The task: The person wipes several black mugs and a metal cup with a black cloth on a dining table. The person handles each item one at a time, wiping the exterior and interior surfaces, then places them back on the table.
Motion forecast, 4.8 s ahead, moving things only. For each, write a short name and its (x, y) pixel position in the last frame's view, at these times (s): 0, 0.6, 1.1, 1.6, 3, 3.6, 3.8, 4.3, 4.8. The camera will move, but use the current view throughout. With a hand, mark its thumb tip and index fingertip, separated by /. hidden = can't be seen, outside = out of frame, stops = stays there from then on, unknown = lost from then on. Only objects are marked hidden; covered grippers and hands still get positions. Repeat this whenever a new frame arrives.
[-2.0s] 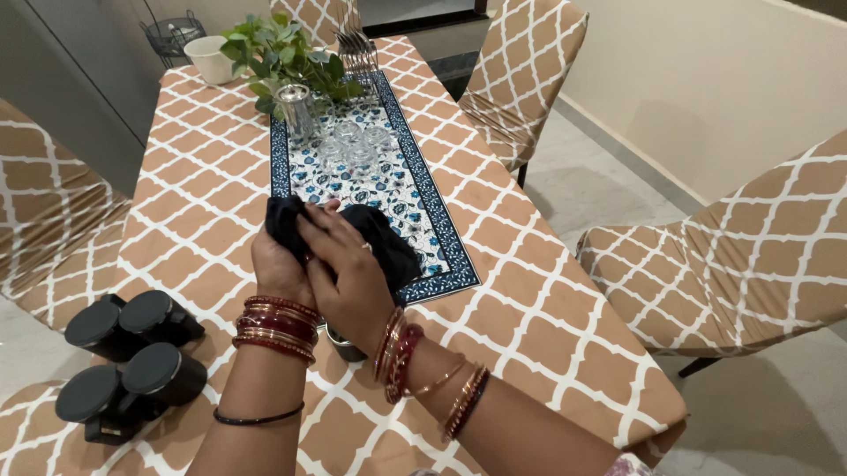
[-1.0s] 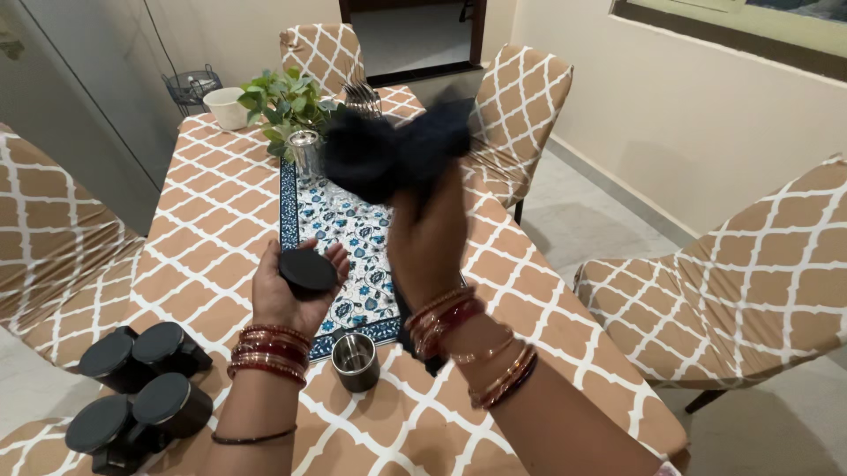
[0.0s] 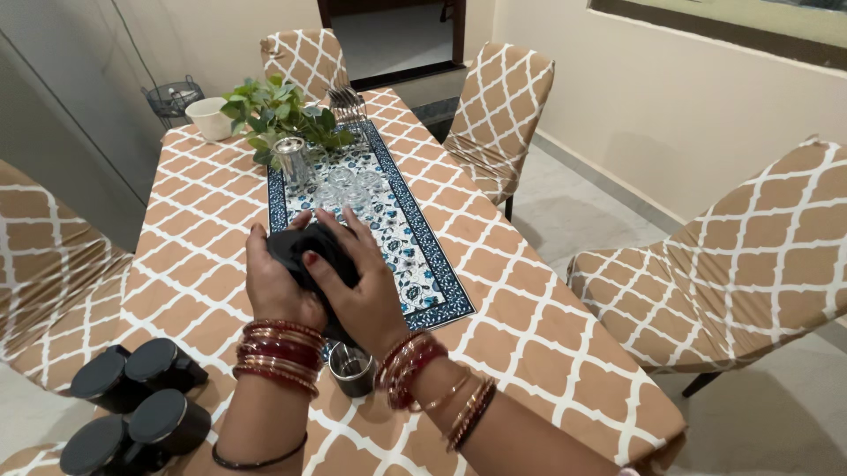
black cloth: (331, 258) (331, 256) (339, 261) (329, 268) (304, 252) (334, 216) (324, 221) (420, 276) (505, 368)
round black mug lid: (287, 249) (302, 254) (303, 276) (303, 283) hidden (324, 255) (321, 253) (409, 311) (467, 362)
left hand: (254, 228)/(304, 217) (280, 219)/(300, 216) (286, 233)/(297, 233) (296, 242)/(311, 243) (291, 234)/(329, 216) (303, 227)/(348, 218) (307, 229)/(348, 219) (388, 271)/(415, 295) (469, 373)/(462, 372)
right hand: (317, 250)/(328, 214) (329, 263)/(316, 221) (331, 289)/(315, 245) (331, 301)/(312, 258) (312, 244)/(296, 216) (326, 221)/(321, 189) (332, 226)/(325, 194) (418, 277)/(420, 254) (508, 328)/(525, 333)

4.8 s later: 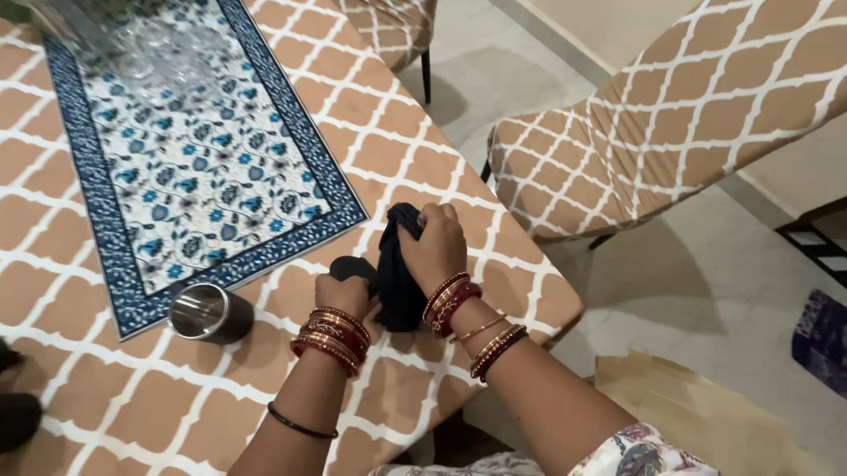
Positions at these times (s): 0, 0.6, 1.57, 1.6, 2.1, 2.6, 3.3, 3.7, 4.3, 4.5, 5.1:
black cloth: (400, 271) (425, 303) (207, 276) (207, 274) (209, 262) (147, 253) (112, 291) (94, 320) (60, 216) (108, 197) (106, 338)
round black mug lid: (351, 274) (340, 286) (326, 283) stops
black mug with steel interior: (212, 313) (212, 313) (200, 323) (200, 321) (198, 316) (75, 283) (68, 224) (96, 220) (69, 256) (59, 269) (26, 313)
left hand: (364, 277)/(359, 275) (357, 299)/(314, 306) (229, 328)/(153, 289) (227, 329)/(153, 289) (204, 324)/(200, 304) (39, 232)/(85, 248) (8, 164)/(59, 190) (40, 196)/(79, 244) (11, 208)/(53, 188) (62, 221)/(75, 194) (19, 208)/(57, 258)
right hand: (401, 225)/(422, 227) (434, 237)/(444, 246) (228, 337)/(216, 315) (234, 341)/(217, 318) (220, 318)/(220, 319) (72, 350)/(60, 283) (109, 278)/(94, 250) (82, 257)/(76, 243) (102, 195)/(165, 247) (149, 153)/(177, 203) (159, 317)/(135, 298)

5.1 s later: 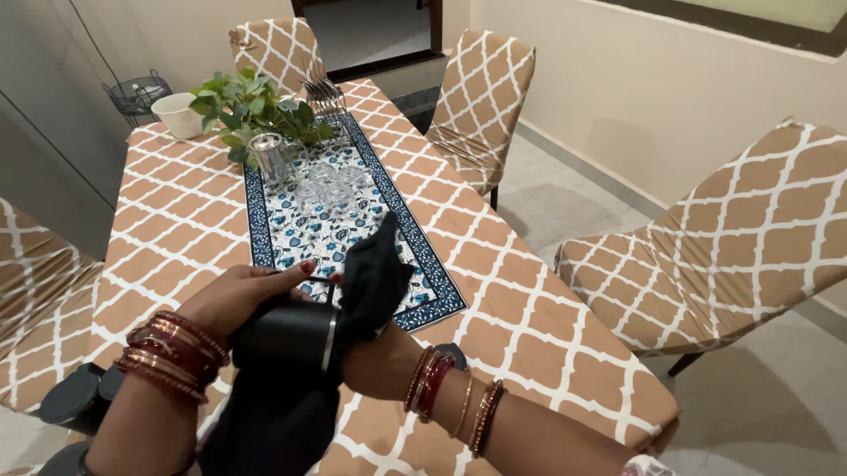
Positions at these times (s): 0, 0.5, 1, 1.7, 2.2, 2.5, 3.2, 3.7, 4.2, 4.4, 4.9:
black cloth: (311, 370) (302, 352) (360, 274) (327, 264) (305, 257) (319, 311) (313, 308) (329, 245) (335, 276) (347, 253) (287, 299)
black mug with steel interior: (291, 336) (303, 276) (296, 323) (279, 281) (266, 251) (271, 260) (249, 255) (269, 284) (292, 270) (284, 253) (285, 195)
left hand: (310, 268)/(305, 305) (309, 266)/(318, 270) (316, 262)/(296, 300) (257, 256)/(278, 272) (246, 257)/(268, 257) (230, 256)/(258, 258) (288, 258)/(229, 244) (306, 290)/(268, 256) (307, 310)/(307, 248) (297, 285)/(301, 225) (291, 209)/(302, 176)
right hand: (345, 361)/(334, 343) (304, 345)/(290, 316) (311, 364)/(326, 343) (289, 308)/(290, 281) (283, 272)/(290, 257) (328, 225)/(295, 250) (304, 273)/(290, 280) (282, 270)/(284, 249) (322, 316)/(311, 318) (303, 285)/(293, 287) (284, 218)/(280, 218)

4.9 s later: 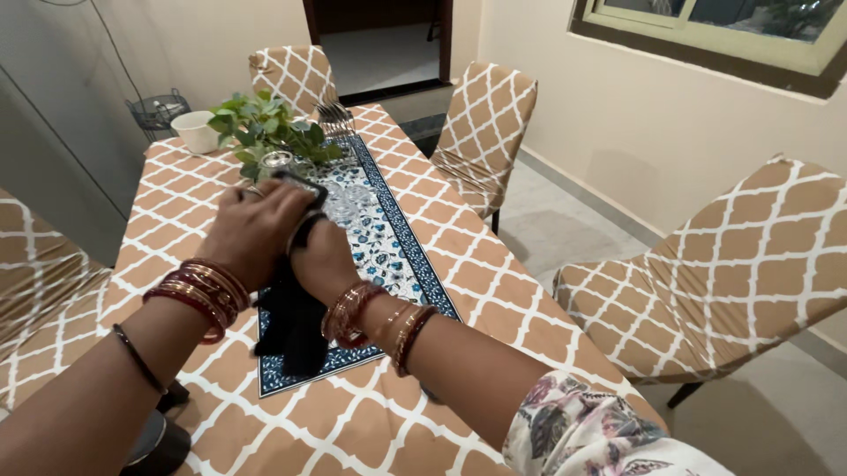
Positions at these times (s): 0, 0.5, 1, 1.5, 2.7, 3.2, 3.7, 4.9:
black cloth: (294, 311) (308, 303) (351, 218) (294, 241) (346, 283) (313, 353) (315, 344) (309, 314)
black mug with steel interior: (296, 212) (292, 202) (264, 198) (233, 194) (307, 234) (283, 262) (304, 248) hidden
left hand: (302, 225)/(313, 194) (296, 217)/(302, 193) (249, 175)/(273, 198) (255, 172)/(254, 178) (270, 207)/(293, 229) (300, 220)/(283, 243) (301, 211)/(304, 220) (288, 208)/(283, 200)
right hand: (294, 233)/(290, 233) (308, 228)/(301, 226) (264, 212)/(270, 203) (298, 230)/(292, 220) (314, 187)/(330, 204) (267, 336)/(276, 306) (325, 212)/(309, 236) (282, 212)/(313, 250)

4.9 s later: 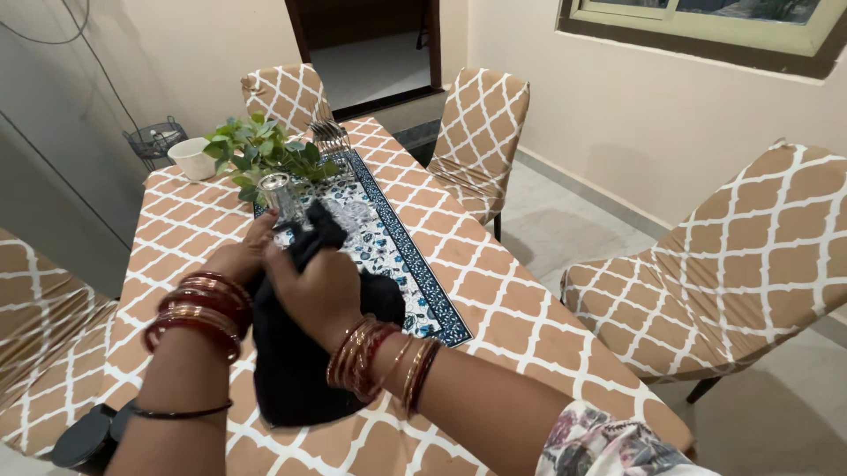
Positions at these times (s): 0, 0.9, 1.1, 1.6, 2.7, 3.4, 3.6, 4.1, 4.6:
black cloth: (307, 337) (325, 288) (321, 311) (327, 286) (346, 319) (347, 380) (354, 388) (345, 395) (321, 342)
black mug with steel interior: hidden hidden hidden (292, 240) (284, 250) (305, 292) (306, 296) (291, 319) (267, 313)
left hand: (286, 227)/(281, 219) (250, 249)/(266, 245) (266, 246)/(280, 273) (263, 227)/(276, 258) (318, 241)/(275, 247) (340, 288)/(287, 288) (340, 294)/(284, 293) (317, 300)/(281, 317) (293, 295)/(284, 311)
right hand: (275, 236)/(310, 271) (277, 277)/(274, 241) (286, 268)/(277, 246) (311, 244)/(307, 246) (336, 259)/(314, 259) (343, 281)/(322, 286) (344, 291)/(327, 297) (328, 287)/(330, 306) (291, 299)/(283, 285)

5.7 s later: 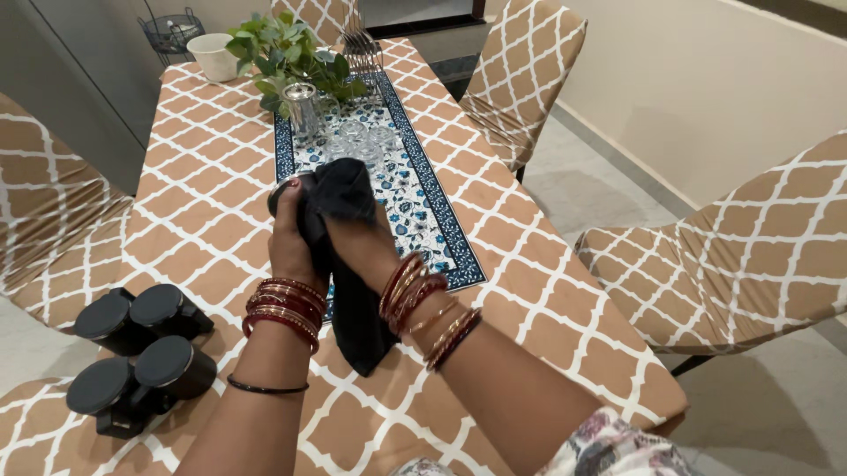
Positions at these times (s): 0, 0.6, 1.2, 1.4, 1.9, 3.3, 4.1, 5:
black cloth: (347, 245) (351, 241) (326, 253) (337, 245) (340, 276) (354, 201) (380, 270) (365, 256)
black mug with steel interior: (294, 201) (320, 231) (307, 172) (316, 197) (321, 171) (308, 139) (333, 195) (330, 229)
left hand: (293, 186)/(313, 182) (305, 189)/(335, 204) (286, 131)/(288, 129) (312, 155)/(309, 180) (304, 149)/(327, 151) (313, 123)/(333, 143) (375, 195)/(314, 175) (319, 190)/(326, 203)
right hand: (319, 209)/(329, 210) (335, 193)/(348, 198) (296, 239)/(296, 209) (324, 269)/(323, 225) (316, 192)/(318, 184) (321, 206)/(345, 153) (403, 184)/(385, 187) (337, 256)/(346, 235)

